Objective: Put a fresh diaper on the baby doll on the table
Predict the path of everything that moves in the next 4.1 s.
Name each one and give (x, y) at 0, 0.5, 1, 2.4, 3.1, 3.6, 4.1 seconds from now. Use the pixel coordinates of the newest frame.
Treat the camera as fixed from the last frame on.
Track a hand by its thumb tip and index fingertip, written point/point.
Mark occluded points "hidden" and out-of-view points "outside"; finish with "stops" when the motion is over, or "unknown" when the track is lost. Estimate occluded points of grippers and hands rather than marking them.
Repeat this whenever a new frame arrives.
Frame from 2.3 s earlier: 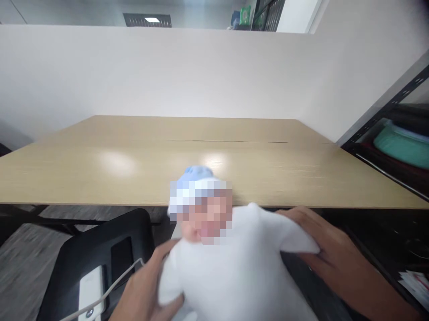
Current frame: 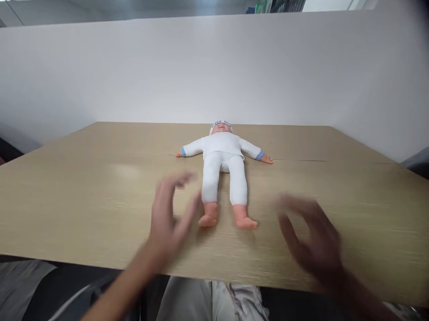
white diaper with orange print: (238, 302) outside outside (222, 283) (223, 229) (224, 199) (224, 199)
left hand: (194, 201)/(192, 181) outside outside (236, 209)/(249, 209) (238, 160)/(245, 146) (235, 186)/(249, 177) (189, 205)/(209, 199)
right hand: (279, 227)/(275, 199) outside/(254, 314) outside (219, 271)/(214, 238) unknown

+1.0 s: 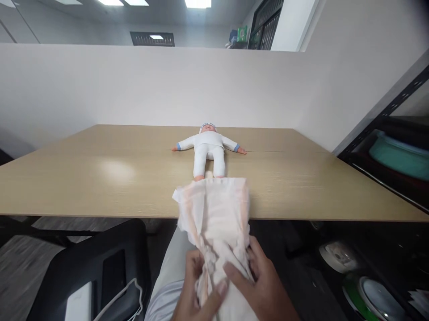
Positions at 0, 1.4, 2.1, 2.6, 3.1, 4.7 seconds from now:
baby doll in white outfit: (209, 145) (209, 145) (206, 136) (203, 140) (205, 146) (205, 150)
white diaper with orange print: (218, 245) (206, 220) (206, 188) (206, 168) (206, 168) (206, 156)
left hand: (221, 286)/(212, 256) (216, 178)/(224, 178) (213, 141)/(218, 134) (212, 157)/(220, 151) (184, 178)/(198, 173) unknown
right hand: (227, 266)/(229, 249) (204, 213)/(201, 196) unknown

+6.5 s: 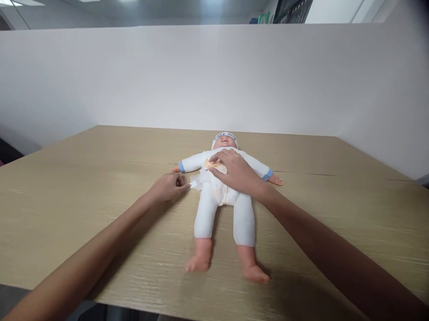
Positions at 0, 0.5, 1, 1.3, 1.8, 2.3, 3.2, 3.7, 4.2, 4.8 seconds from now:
right hand: (212, 168)/(211, 166) (210, 172)/(209, 162) (212, 173)/(210, 155) (217, 168)/(211, 155) (236, 218)/(229, 219) (232, 206)/(239, 213) (237, 201)/(249, 193) (240, 204)/(249, 189) (235, 180)/(235, 164) (249, 167)/(249, 163)

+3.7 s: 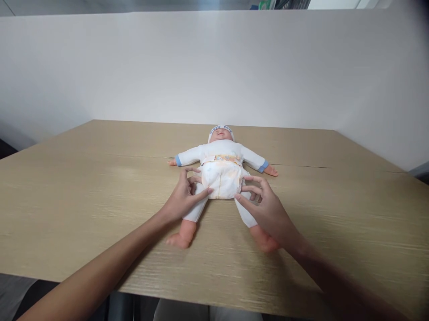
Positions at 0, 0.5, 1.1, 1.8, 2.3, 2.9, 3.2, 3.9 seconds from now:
baby doll in white outfit: (221, 167) (221, 167) (221, 169) outside outside outside stops
left hand: (213, 189)/(199, 174) (217, 172)/(220, 158) (200, 157)/(192, 157) unknown
right hand: (235, 196)/(245, 182) (230, 173)/(231, 158) (245, 161)/(246, 157) outside outside outside/(116, 318) outside/(123, 320) outside/(123, 319)

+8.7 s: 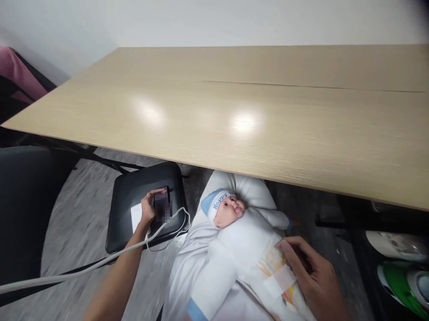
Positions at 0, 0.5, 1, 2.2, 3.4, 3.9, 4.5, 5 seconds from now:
baby doll in white outfit: (261, 264) (261, 264) (261, 264) (261, 264) (257, 264) (261, 257) (250, 264) (252, 263)
white diaper with orange print: (282, 282) (282, 282) (282, 282) (291, 285) outside (288, 252) (259, 197) (263, 198)
left hand: (148, 193)/(164, 193) (151, 193)/(165, 192) (147, 204)/(149, 195) (301, 313)/(296, 275) (321, 315)/(309, 282) (364, 320)/(354, 276) outside (252, 299)/(256, 276)
right hand: (282, 245)/(280, 254) (282, 245)/(280, 253) (282, 244)/(279, 253) (296, 255)/(287, 249) (341, 320)/outside unknown

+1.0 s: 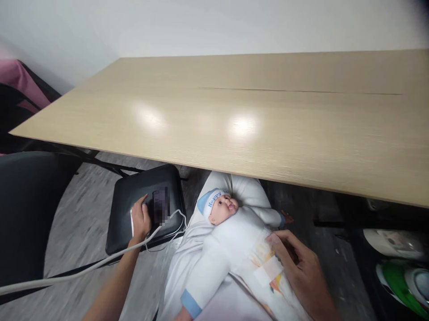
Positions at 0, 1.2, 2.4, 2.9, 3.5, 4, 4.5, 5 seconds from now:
baby doll in white outfit: (255, 259) (255, 259) (254, 263) (255, 254) (245, 261) (247, 261) (280, 283) (263, 148)
white diaper with orange print: (274, 278) (285, 281) outside (281, 247) (253, 196) stops
left hand: (146, 206)/(148, 197) (285, 300)/(282, 266) (311, 307)/(301, 277) (343, 305)/(335, 265) outside (241, 289)/(245, 267) (211, 275)/(200, 230) (229, 125)/(227, 107)
right hand: (271, 238)/(270, 248) (285, 249)/(278, 244) (327, 309)/outside unknown

